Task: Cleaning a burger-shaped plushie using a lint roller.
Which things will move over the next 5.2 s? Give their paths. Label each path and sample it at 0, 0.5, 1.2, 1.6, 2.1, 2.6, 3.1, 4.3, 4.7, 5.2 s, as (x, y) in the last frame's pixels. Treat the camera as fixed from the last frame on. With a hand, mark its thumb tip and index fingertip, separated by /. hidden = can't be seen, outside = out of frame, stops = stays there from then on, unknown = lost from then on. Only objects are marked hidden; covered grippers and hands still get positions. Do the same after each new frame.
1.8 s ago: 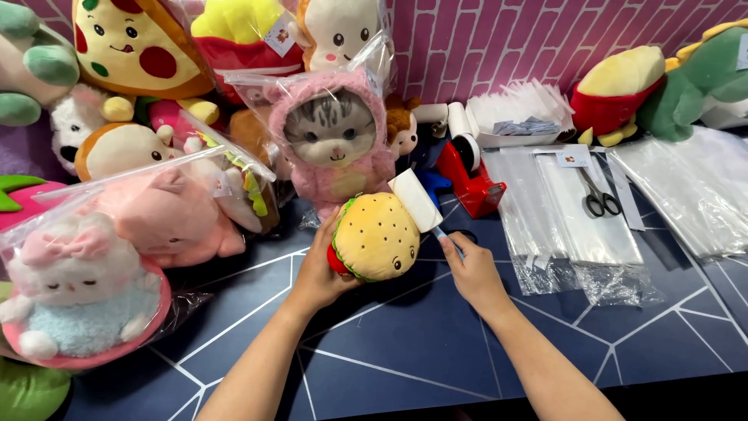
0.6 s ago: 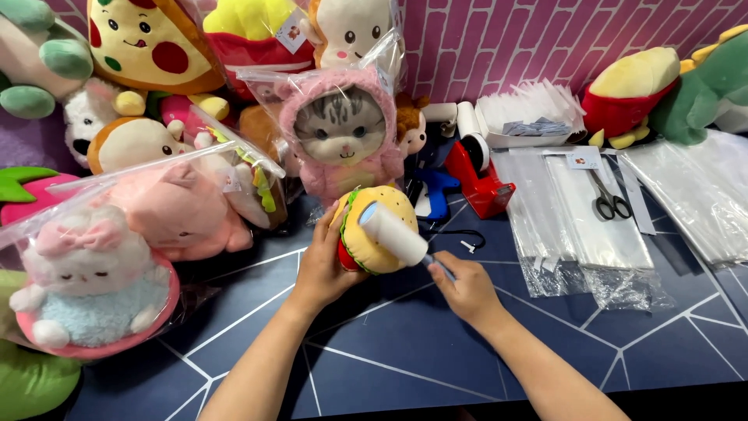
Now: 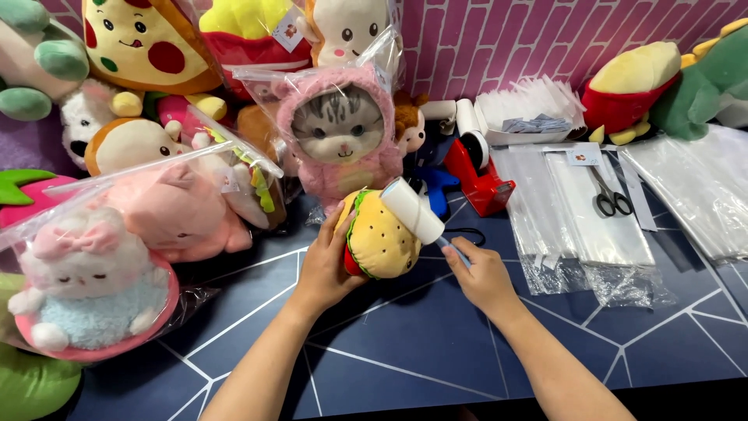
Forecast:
white lint roller with blue handle: (420, 216) (435, 205) (439, 206) (384, 268) (426, 209) (391, 252) (431, 204) (401, 234) (424, 209) (428, 208)
left hand: (370, 272)/(357, 209) (373, 275)/(365, 212) (374, 275)/(373, 217) (369, 269)/(352, 206) (377, 268)/(351, 205) (373, 266)/(343, 207) (372, 268)/(348, 207) (367, 268)/(351, 206) (367, 268)/(356, 207) (367, 269)/(358, 208)
right hand: (446, 249)/(446, 252) (458, 238)/(456, 244) (461, 237)/(459, 243) (421, 278)/(419, 274) (449, 244)/(447, 254) (421, 276)/(428, 280) (451, 235)/(457, 256) (433, 267)/(431, 254) (447, 249)/(448, 235) (451, 245)/(452, 232)

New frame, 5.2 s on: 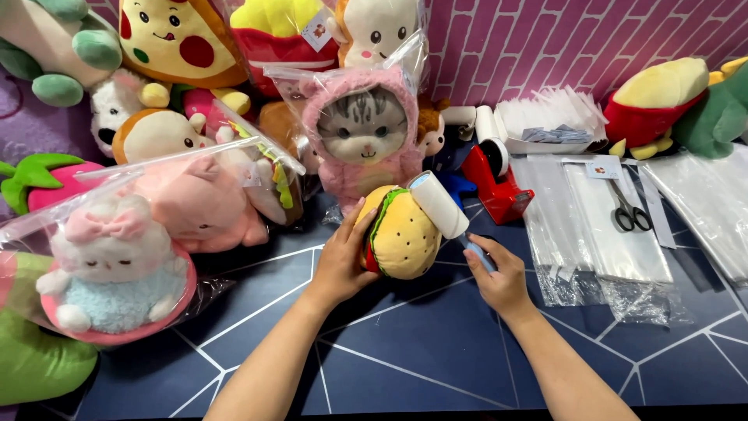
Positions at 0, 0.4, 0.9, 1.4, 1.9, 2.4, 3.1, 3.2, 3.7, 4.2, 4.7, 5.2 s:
white lint roller with blue handle: (445, 213) (446, 210) (446, 210) (447, 209) (447, 208) (449, 205) (441, 212) (423, 233) (447, 208) (442, 187) (397, 227) (393, 250)
left hand: (382, 270)/(377, 209) (383, 271)/(376, 209) (383, 268)/(376, 209) (387, 269)/(376, 207) (386, 269)/(376, 207) (385, 269)/(376, 206) (387, 266)/(365, 199) (386, 264)/(363, 199) (386, 263)/(373, 205) (389, 256)/(366, 200) (393, 265)/(367, 219) (388, 274)/(372, 213)
right hand: (466, 251)/(468, 238) (469, 249)/(471, 237) (468, 249)/(470, 236) (468, 248)/(470, 235) (469, 248)/(471, 235) (472, 244)/(474, 232) (462, 252)/(465, 238) (452, 266)/(453, 253) (471, 253)/(472, 239) (476, 217)/(467, 206) (448, 248)/(439, 233) (442, 270)/(438, 258)

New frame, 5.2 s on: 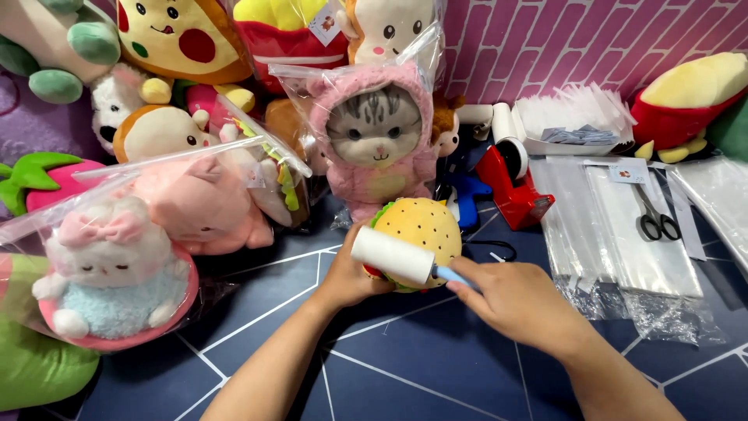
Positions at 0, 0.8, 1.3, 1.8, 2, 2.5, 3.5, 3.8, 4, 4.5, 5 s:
burger-shaped plushie: (413, 242) (412, 247) (406, 242) (402, 243) (402, 240) (398, 237) (403, 236) (401, 233) (403, 231) (396, 235) (402, 239)
white lint roller with blue handle: (403, 260) (454, 208) (411, 275) (443, 230) (419, 266) (440, 234) (458, 213) (407, 263) (428, 245) (450, 225) (460, 217)
left hand: (398, 285)/(381, 219) (398, 285)/(383, 220) (392, 283)/(377, 223) (394, 281)/(376, 226) (391, 277)/(374, 227) (392, 265)/(375, 227) (395, 265)/(377, 224) (392, 261)/(376, 230) (390, 263)/(374, 229) (396, 280)/(369, 220) (400, 280)/(368, 227)
right hand: (455, 283)/(450, 269) (481, 249)/(480, 242) (451, 294)/(457, 292) (468, 264)/(482, 278) (456, 282)/(469, 293) (462, 268)/(466, 281) (474, 248)/(479, 268) (440, 284)/(453, 294) (454, 274)/(462, 277) (468, 261)/(469, 267) (483, 250)/(477, 259)

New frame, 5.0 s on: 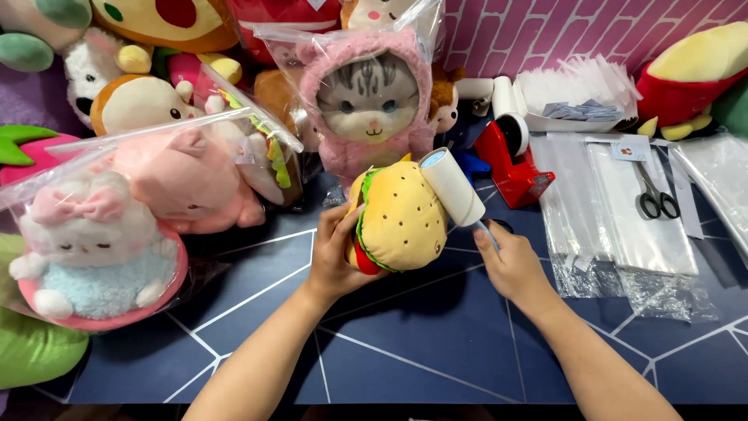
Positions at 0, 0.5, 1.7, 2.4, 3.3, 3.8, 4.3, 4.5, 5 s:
burger-shaped plushie: (397, 218) (409, 240) (393, 247) (387, 234) (382, 231) (379, 228) (383, 237) stops
white lint roller with blue handle: (457, 195) (459, 196) (449, 216) (431, 221) (443, 210) (398, 282) (437, 205) (425, 223) (443, 203)
left hand: (395, 260)/(362, 205) (406, 287)/(388, 217) (379, 261)/(373, 217) (367, 243)/(360, 205) (354, 233)/(355, 195) (340, 225)/(349, 197) (334, 219)/(357, 199) (335, 207)/(355, 203) (333, 204)/(353, 207)
right hand: (480, 229)/(474, 239) (490, 217)/(496, 251) (480, 237)/(501, 261) (465, 251)/(479, 259) (470, 246)/(475, 254) (438, 285)/(450, 279) (467, 238)/(468, 225) (458, 255)/(453, 241) (470, 243)/(469, 230)

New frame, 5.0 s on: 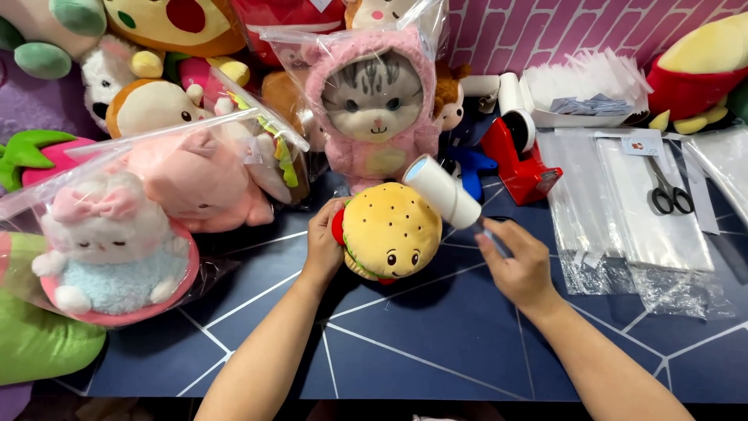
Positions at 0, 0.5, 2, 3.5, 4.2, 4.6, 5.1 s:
burger-shaped plushie: (388, 232) (385, 224) (392, 219) stops
white lint roller with blue handle: (449, 199) (402, 258) (444, 204) (429, 219) stops
left hand: (339, 202)/(359, 204) (332, 202)/(342, 195) (396, 255)/(356, 191) (398, 261)/(359, 176) stops
right hand: (476, 238)/(475, 226) (444, 272)/(436, 258) (470, 241)/(472, 245) (459, 252)/(458, 256) (460, 252)/(458, 256) (461, 252)/(458, 256) (455, 257)/(454, 259)

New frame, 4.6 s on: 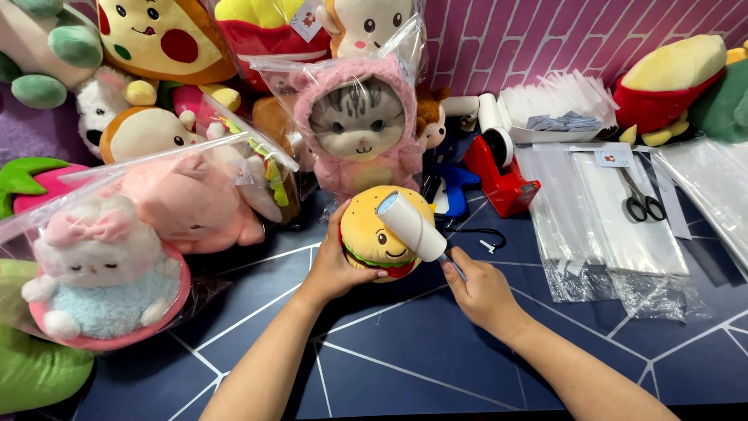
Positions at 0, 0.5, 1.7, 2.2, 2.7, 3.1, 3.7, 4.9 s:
white lint roller with blue handle: (418, 234) (415, 235) (458, 194) (435, 222) (441, 213) (432, 240) (429, 242) (437, 205)
left hand: (390, 276)/(349, 195) (390, 276)/(348, 195) (397, 281)/(357, 203) stops
right hand: (448, 265)/(446, 269) (443, 271)/(443, 273) (477, 224)/(477, 237) (462, 245)/(472, 269) (468, 231)/(471, 254) (461, 246)/(468, 267) (461, 250)/(462, 266) (468, 231)/(459, 229)

